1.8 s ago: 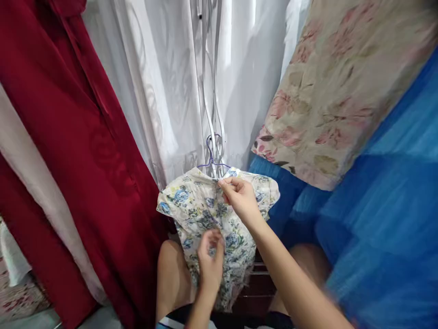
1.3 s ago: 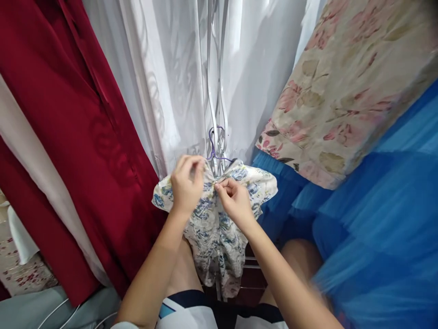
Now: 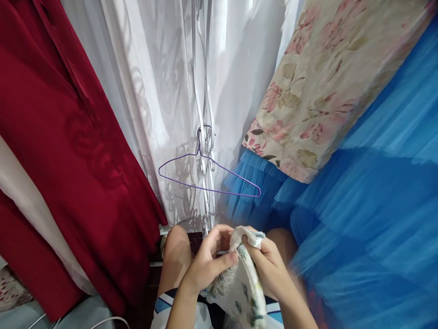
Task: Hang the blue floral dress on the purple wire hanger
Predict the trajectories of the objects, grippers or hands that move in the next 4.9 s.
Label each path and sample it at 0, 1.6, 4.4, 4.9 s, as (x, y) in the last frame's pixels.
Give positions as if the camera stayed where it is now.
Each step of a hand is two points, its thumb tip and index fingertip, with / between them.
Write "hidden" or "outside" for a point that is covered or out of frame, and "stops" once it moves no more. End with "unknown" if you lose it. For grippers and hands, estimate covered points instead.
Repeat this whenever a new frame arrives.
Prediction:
blue floral dress: (241, 283) (214, 222) (215, 234) (213, 227)
purple wire hanger: (204, 171) (204, 171) (218, 168) (216, 168)
left hand: (240, 257)/(235, 231) (161, 184)/(164, 172) (204, 265)/(202, 255) (204, 273)/(201, 263)
right hand: (242, 240)/(235, 245) (228, 173)/(228, 178) (261, 198)/(266, 179) (229, 247)/(225, 246)

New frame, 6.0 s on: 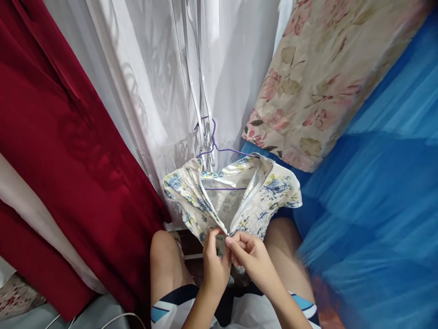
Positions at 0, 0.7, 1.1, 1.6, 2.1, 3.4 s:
blue floral dress: (229, 208) (219, 207) (229, 214) (224, 201) (241, 218) (228, 239)
left hand: (228, 243)/(226, 235) (233, 236)/(237, 233) (220, 174)/(223, 175) (158, 181)/(159, 185) (200, 224)/(205, 225) (162, 227)/(166, 225)
right hand: (226, 239)/(234, 253) (225, 161)/(225, 171) (224, 173)/(231, 184) (217, 211)/(225, 221) (272, 214)/(267, 210) (246, 208)/(244, 204)

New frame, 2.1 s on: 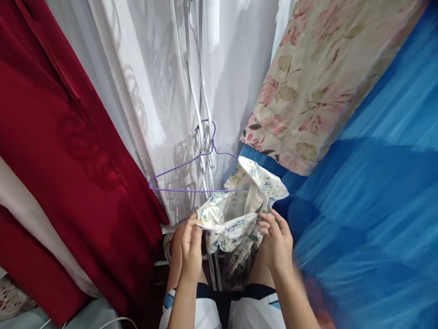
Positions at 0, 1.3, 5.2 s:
blue floral dress: (240, 219) (227, 240) hidden
left hand: (199, 224)/(204, 225) (160, 228)/(165, 225) unknown
right hand: (269, 215)/(265, 212) (245, 209)/(243, 206) unknown

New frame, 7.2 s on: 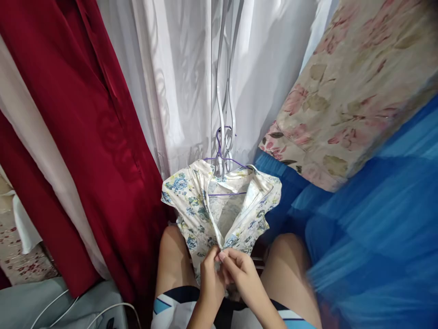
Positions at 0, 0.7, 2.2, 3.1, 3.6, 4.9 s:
blue floral dress: (220, 218) (218, 218) (235, 231) (295, 274) (239, 228) (224, 221)
left hand: (225, 258)/(228, 258) (222, 252)/(222, 255) (199, 215)/(200, 217) (249, 291)/(245, 275) (193, 221)/(191, 223) (166, 180)/(169, 176)
right hand: (220, 251)/(219, 265) (223, 173)/(219, 182) (238, 226)/(235, 238) (301, 215)/(302, 224) (253, 174)/(249, 175) (249, 176)/(241, 178)

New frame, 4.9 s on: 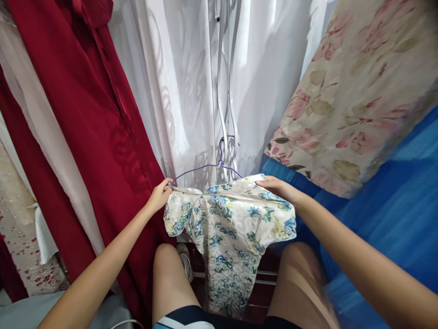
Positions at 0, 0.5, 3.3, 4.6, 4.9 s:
blue floral dress: (231, 233) (228, 234) (227, 225) (241, 222) (243, 223)
purple wire hanger: (219, 171) (219, 171) (240, 160) (240, 173) (240, 173)
left hand: (172, 191)/(175, 187) (163, 190)/(170, 190) (210, 240)/(199, 221) (245, 266)/(241, 256) (248, 270)/(253, 267)
right hand: (254, 185)/(247, 188) (274, 201)/(260, 194) (277, 200)/(271, 164) (252, 258)/(257, 280) (258, 255)/(258, 271)

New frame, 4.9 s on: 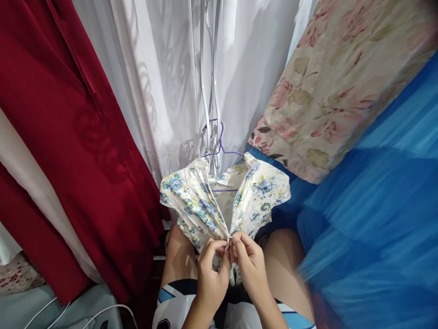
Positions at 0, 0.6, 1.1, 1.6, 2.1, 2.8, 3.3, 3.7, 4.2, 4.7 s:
right hand: (234, 237)/(233, 251) (228, 242)/(231, 236) (225, 240)/(225, 244) (226, 240)/(226, 239) (225, 241)/(223, 226) (228, 242)/(231, 242) (223, 240)/(226, 247) (240, 214)/(239, 218) (225, 241)/(228, 240) (236, 227)/(232, 229)

